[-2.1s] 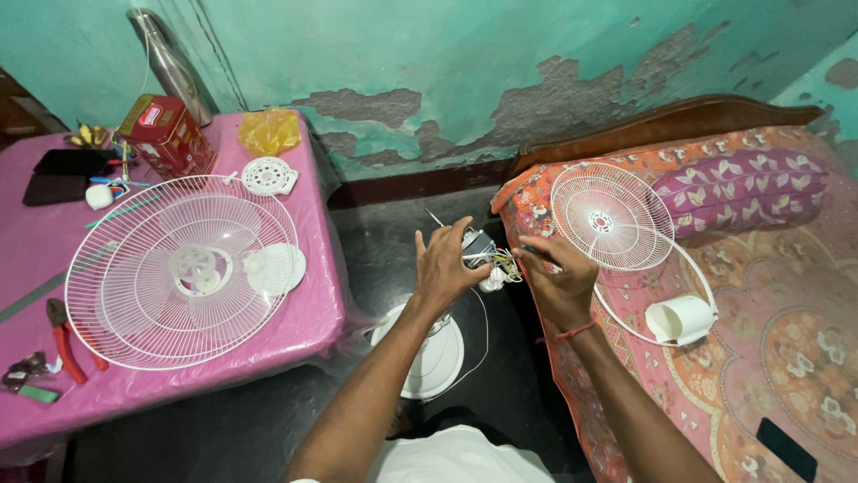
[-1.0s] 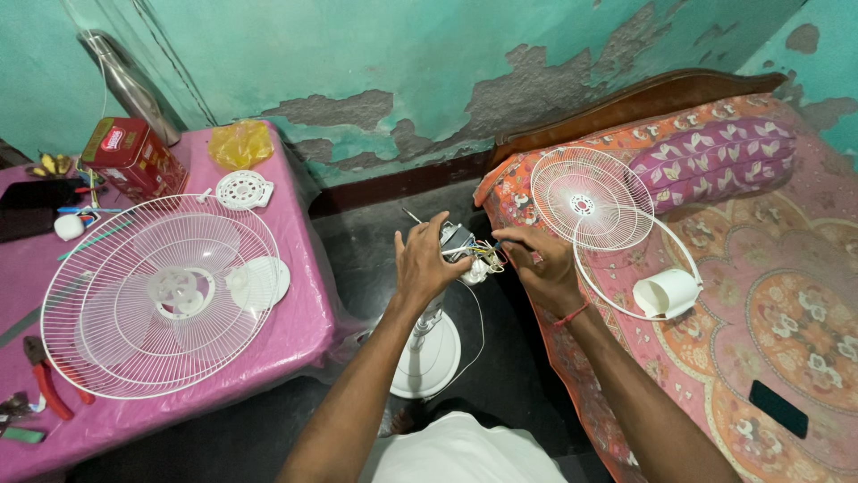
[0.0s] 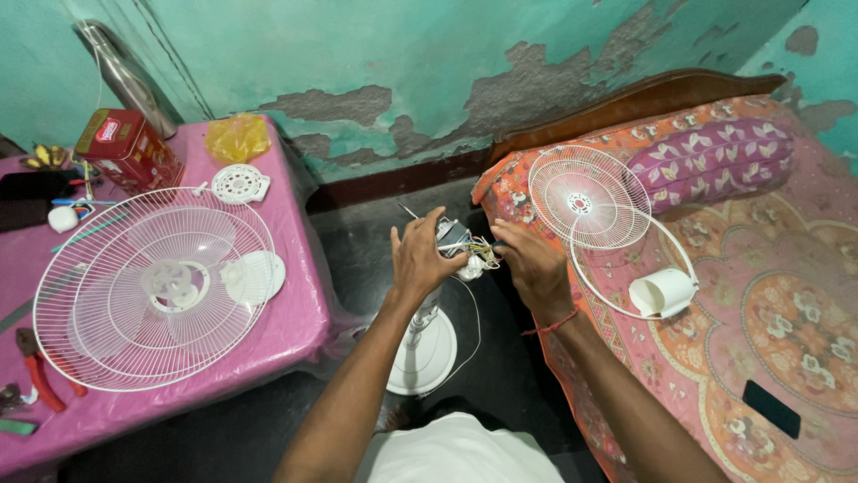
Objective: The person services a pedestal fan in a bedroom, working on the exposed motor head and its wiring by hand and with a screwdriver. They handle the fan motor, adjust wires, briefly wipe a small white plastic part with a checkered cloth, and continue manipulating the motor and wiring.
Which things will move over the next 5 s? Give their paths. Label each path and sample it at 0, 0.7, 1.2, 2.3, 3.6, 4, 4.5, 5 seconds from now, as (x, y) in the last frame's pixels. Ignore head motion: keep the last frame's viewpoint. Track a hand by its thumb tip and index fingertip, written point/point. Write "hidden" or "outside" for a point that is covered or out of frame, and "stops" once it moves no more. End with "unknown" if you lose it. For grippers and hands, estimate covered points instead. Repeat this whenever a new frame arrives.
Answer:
right hand: (497, 246)/(496, 226) (504, 246)/(502, 230) (511, 248)/(512, 232) (505, 254)/(505, 237) (500, 264)/(501, 245) (506, 254)/(505, 240) (505, 249)/(509, 231) (500, 256)/(500, 246)

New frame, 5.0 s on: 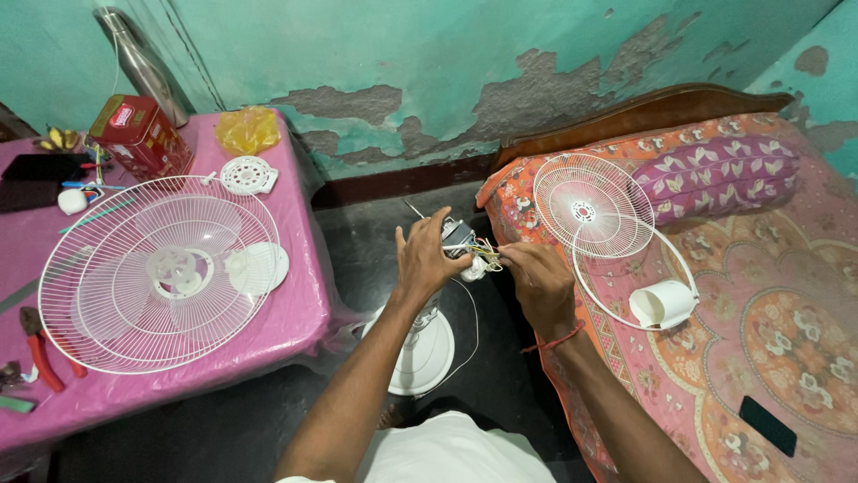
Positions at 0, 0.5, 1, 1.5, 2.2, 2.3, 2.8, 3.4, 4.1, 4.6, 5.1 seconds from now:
blue-handled screwdriver: (500, 254) (576, 258) (532, 284) (510, 282) (514, 277) (515, 277) (515, 280) (514, 281) (509, 281) (505, 280) (500, 282)
left hand: (470, 260)/(446, 209) (470, 263)/(449, 214) (464, 275)/(473, 260) (460, 271)/(471, 259) (468, 266)/(471, 262) (469, 266)/(472, 261) (470, 266)/(471, 262) (473, 268)/(475, 262) stops
right hand: (504, 257)/(504, 247) (587, 240)/(578, 229) (518, 281)/(516, 270) (495, 286)/(493, 248) (498, 287)/(491, 249) (500, 287)/(491, 249) (497, 288)/(492, 251) (496, 288)/(492, 253) (484, 284)/(491, 251) (482, 281)/(493, 251) (475, 283)/(492, 251)

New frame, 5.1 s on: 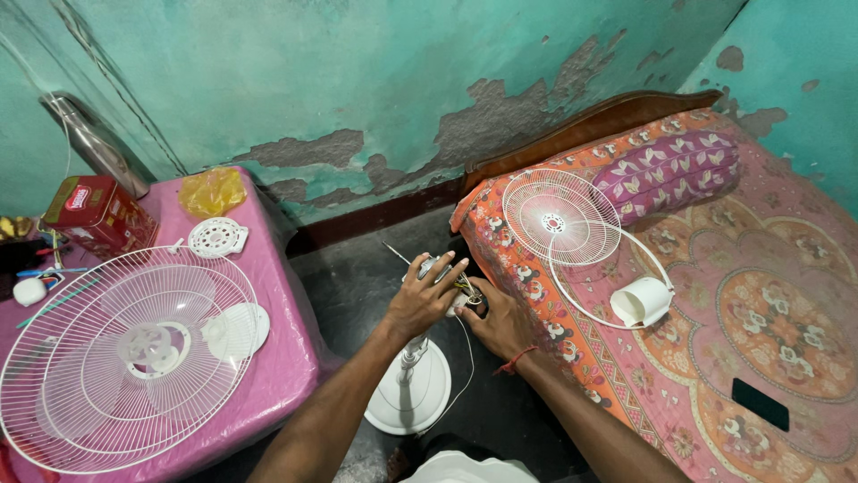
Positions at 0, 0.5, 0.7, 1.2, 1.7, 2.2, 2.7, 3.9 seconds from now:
blue-handled screwdriver: (483, 307) (485, 310) (493, 303) (524, 292) (517, 283) (499, 269) (495, 249) (458, 246)
pedestal fan with exposed motor head and wiring: (438, 278) (440, 279) (441, 277) (442, 277) (443, 277) (441, 276) (439, 275) (415, 280)
left hand: (459, 304)/(458, 286) (446, 313)/(432, 288) (449, 316)/(426, 284) (451, 300)/(389, 266) (456, 300)/(397, 261) (456, 302)/(394, 262) (454, 302)/(390, 264) (431, 299)/(341, 298)
right hand: (459, 312)/(471, 278) (461, 314)/(471, 282) (472, 308)/(478, 280) (474, 292)/(476, 284) (490, 288)/(478, 280) (471, 284)/(468, 279) (468, 277)/(461, 277) (439, 284)/(433, 278)

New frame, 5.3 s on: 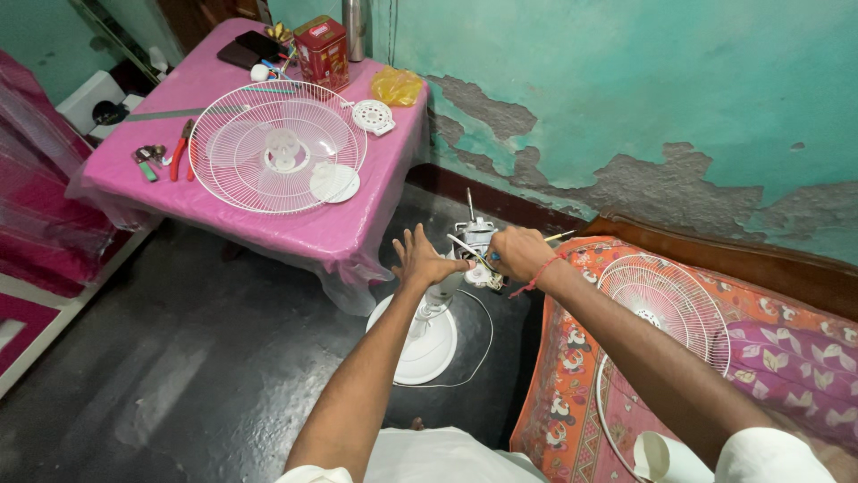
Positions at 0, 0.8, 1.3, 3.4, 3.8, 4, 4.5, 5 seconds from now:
blue-handled screwdriver: (530, 246) (529, 224) (488, 189) (584, 366) (612, 409) (567, 351) (540, 328) (539, 327)
pedestal fan with exposed motor head and wiring: hidden (477, 242) (483, 243) (483, 243) (483, 243) (483, 243) (491, 252) (496, 256)
right hand: (489, 262)/(489, 257) (504, 234)/(501, 229) (454, 193)/(453, 196) (611, 321)/(575, 319) (661, 400)/(614, 396) (590, 350)/(570, 350) (540, 329)/(541, 322) (538, 329)/(542, 321)

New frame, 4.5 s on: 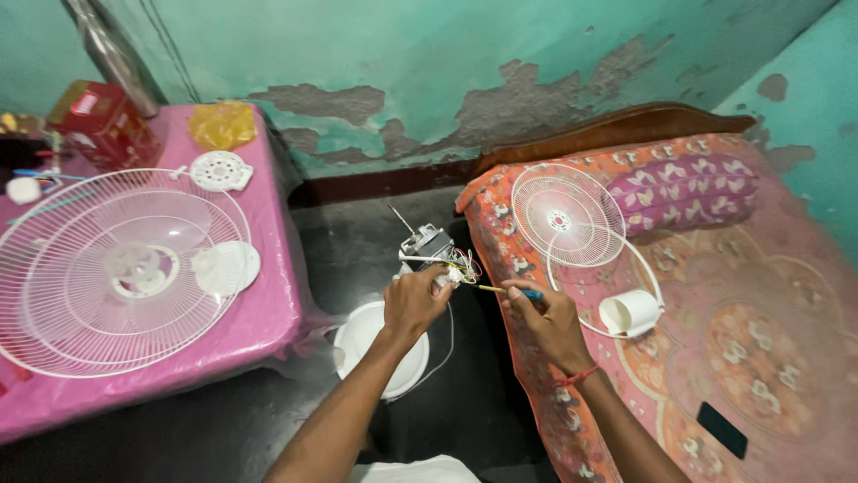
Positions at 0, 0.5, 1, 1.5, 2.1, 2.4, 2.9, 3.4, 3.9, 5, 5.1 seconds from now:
right hand: (514, 293)/(507, 284) (513, 294)/(508, 284) (517, 293)/(513, 283) (519, 284)/(512, 276) (520, 273)/(512, 269) (520, 272)/(513, 268) (523, 272)/(515, 270) (517, 272)/(511, 269) (503, 276)/(499, 273) stops

